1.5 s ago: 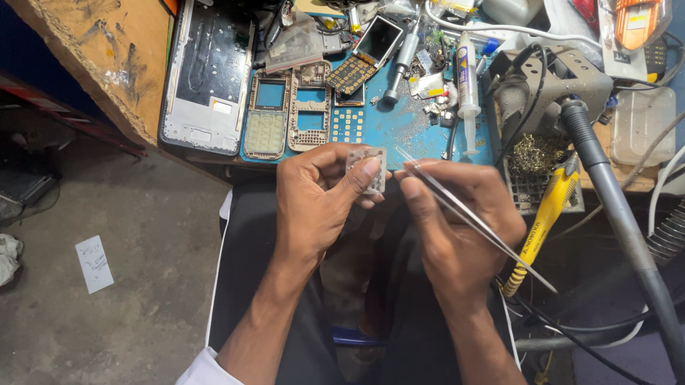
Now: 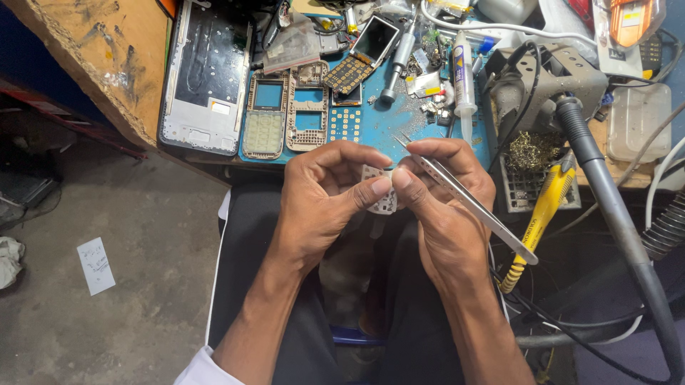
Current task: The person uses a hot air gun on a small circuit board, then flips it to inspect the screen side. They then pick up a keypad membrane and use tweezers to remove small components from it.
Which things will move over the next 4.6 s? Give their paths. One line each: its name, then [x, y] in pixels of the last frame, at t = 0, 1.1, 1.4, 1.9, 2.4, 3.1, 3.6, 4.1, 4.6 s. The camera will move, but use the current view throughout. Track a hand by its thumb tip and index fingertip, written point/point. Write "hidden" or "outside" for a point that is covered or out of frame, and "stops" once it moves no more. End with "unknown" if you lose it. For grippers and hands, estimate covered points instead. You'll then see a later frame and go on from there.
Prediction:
white keypad membrane: [379, 189] [364, 174] [361, 175] [359, 177] [360, 176] [361, 177] [363, 179] [366, 179] [355, 171]
metal tweezers: [467, 199] [446, 232] [441, 229] [433, 232] [433, 231] [431, 230] [436, 236] [454, 227] [441, 202]
left hand: [388, 183]/[387, 166] [366, 160]/[362, 147] [365, 162]/[353, 131] [361, 160]/[339, 127] [362, 160]/[336, 129] [362, 162]/[337, 132] [362, 164]/[335, 132] [361, 162]/[334, 131] [357, 157]/[345, 135]
right hand: [400, 175]/[413, 148] [392, 194]/[406, 179] [387, 191]/[400, 175] [381, 190]/[395, 181] [382, 192]/[393, 181] [381, 191]/[392, 180] [384, 191]/[394, 182] [396, 184]/[408, 178] [405, 157]/[425, 124]

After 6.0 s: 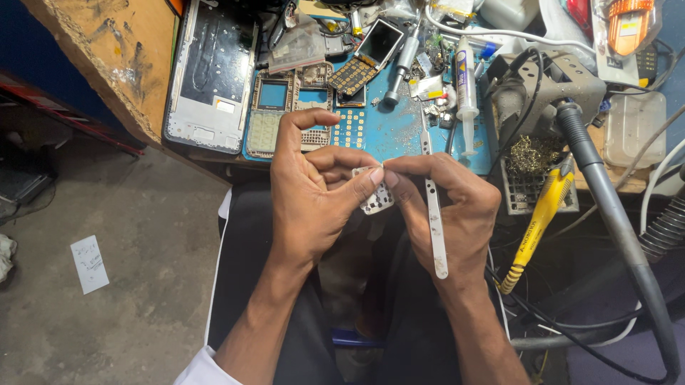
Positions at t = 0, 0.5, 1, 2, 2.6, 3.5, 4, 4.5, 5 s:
white keypad membrane: [372, 189] [371, 189] [372, 190] [365, 185] [368, 184] [371, 188] [361, 178] [354, 175] [355, 175]
metal tweezers: [432, 198] [432, 195] [433, 194] [446, 206] [453, 202] [453, 200] [463, 209] [439, 214] [437, 215]
left hand: [379, 170]/[336, 121] [382, 172]/[338, 112] [381, 171]/[336, 111] [371, 169]/[347, 134] [375, 171]/[369, 147] [378, 173]/[380, 157] [367, 163]/[364, 149] [359, 158]/[356, 144] [360, 158]/[357, 143]
right hand: [389, 176]/[391, 167] [388, 177]/[391, 168] [389, 175]/[391, 167] [407, 180]/[414, 160] [416, 176]/[422, 160] [417, 177]/[418, 161] [420, 182]/[436, 161] [395, 193]/[405, 175] [393, 194]/[401, 176]

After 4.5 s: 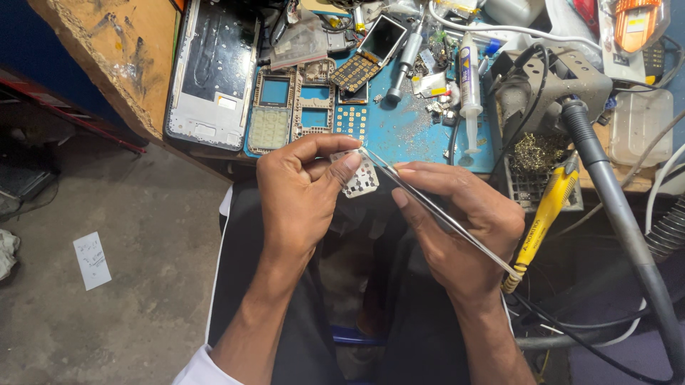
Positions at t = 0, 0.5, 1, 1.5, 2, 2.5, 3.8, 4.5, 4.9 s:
metal tweezers: [441, 213] [438, 213] [440, 214] [446, 212] [440, 217] [440, 216] [451, 211] [453, 167] [425, 149]
right hand: [397, 191]/[407, 173] [395, 192]/[403, 174] [399, 188]/[405, 174] [403, 186]/[409, 172] [396, 193]/[404, 177] [396, 190]/[402, 175] [405, 184]/[412, 171] [426, 130]/[431, 110] [408, 122]/[410, 103]

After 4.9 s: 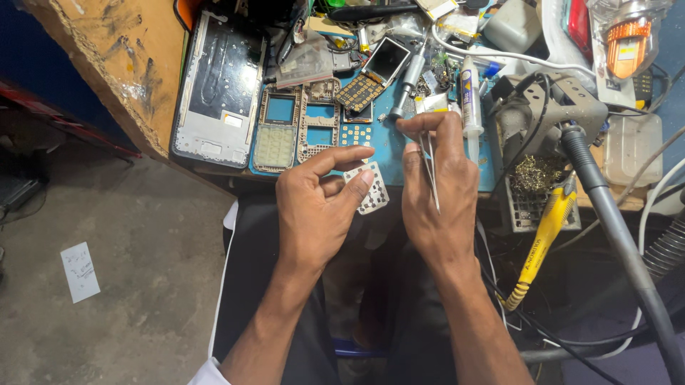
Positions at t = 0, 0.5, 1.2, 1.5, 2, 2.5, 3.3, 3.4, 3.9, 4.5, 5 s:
white keypad membrane: [367, 188] [365, 188] [363, 188] [360, 187] [361, 186] [361, 187] [363, 188] [363, 188] [365, 187] [374, 192] [381, 188]
metal tweezers: [430, 168] [430, 171] [422, 173] [440, 183] [427, 185] [424, 182] [435, 194] [427, 187] [433, 198] [435, 211] [446, 209]
left hand: [372, 173]/[369, 150] [369, 173]/[370, 150] [368, 172]/[369, 148] [365, 173]/[367, 148] [366, 173]/[368, 150] [365, 172]/[365, 151] [367, 173]/[366, 152] [367, 173]/[366, 152] [371, 173]/[363, 153] [383, 181]/[371, 152] [379, 178]/[379, 167]
right hand: [414, 141]/[416, 124] [418, 149]/[420, 125] [416, 151]/[420, 125] [428, 154]/[430, 133] [420, 163]/[421, 137] [418, 160]/[419, 133] [428, 168]/[425, 142] [422, 164]/[419, 138] [428, 167]/[425, 143] [392, 185]/[412, 166] [399, 182]/[422, 163]

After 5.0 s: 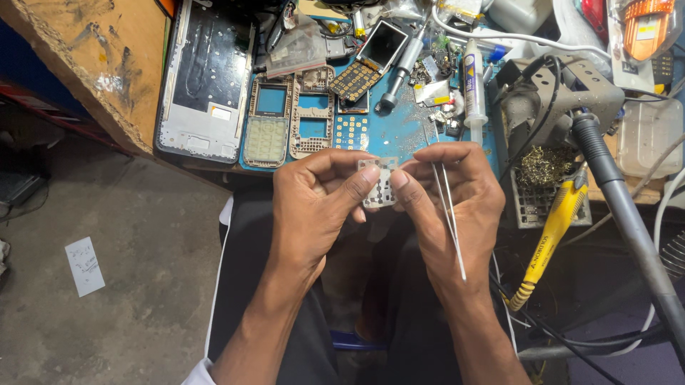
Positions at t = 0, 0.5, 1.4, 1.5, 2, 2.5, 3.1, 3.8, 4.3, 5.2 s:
white keypad membrane: [378, 182] [370, 179] stops
metal tweezers: [446, 203] [518, 200] [471, 198] [471, 201] [464, 197] [460, 195] [457, 193] [455, 193] [455, 192] [476, 197]
left hand: [375, 170]/[376, 159] [369, 167]/[366, 156] [365, 160]/[368, 157] [365, 161]/[368, 157] [364, 159]/[369, 154] stops
right hand: [397, 175]/[421, 155] [458, 171]/[432, 155] [415, 182]/[419, 168] [411, 185]/[417, 168] [410, 179]/[412, 165] [407, 178]/[413, 164] [402, 180]/[408, 163] [400, 182]/[404, 164] [400, 182]/[405, 165] [418, 173]/[425, 160]

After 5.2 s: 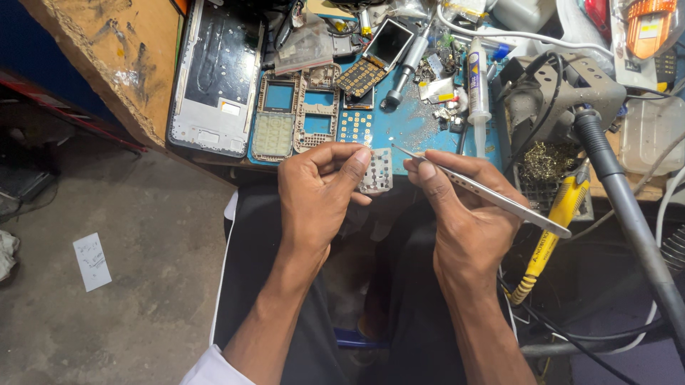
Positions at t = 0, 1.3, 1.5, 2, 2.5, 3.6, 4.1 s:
metal tweezers: [482, 191] [445, 198] [446, 199] [445, 202] [447, 201] [457, 196] [460, 195]
left hand: [368, 151]/[371, 148] [366, 154]/[369, 150] [365, 155]/[369, 151] [366, 155]/[369, 151] [368, 158]/[369, 151] [368, 166]/[388, 136] [366, 162]/[387, 135]
right hand: [424, 167]/[431, 155] [405, 171]/[408, 154] [404, 172]/[410, 154] [401, 177]/[408, 155] [402, 177]/[411, 156] [407, 173]/[416, 150] [410, 170]/[418, 150]

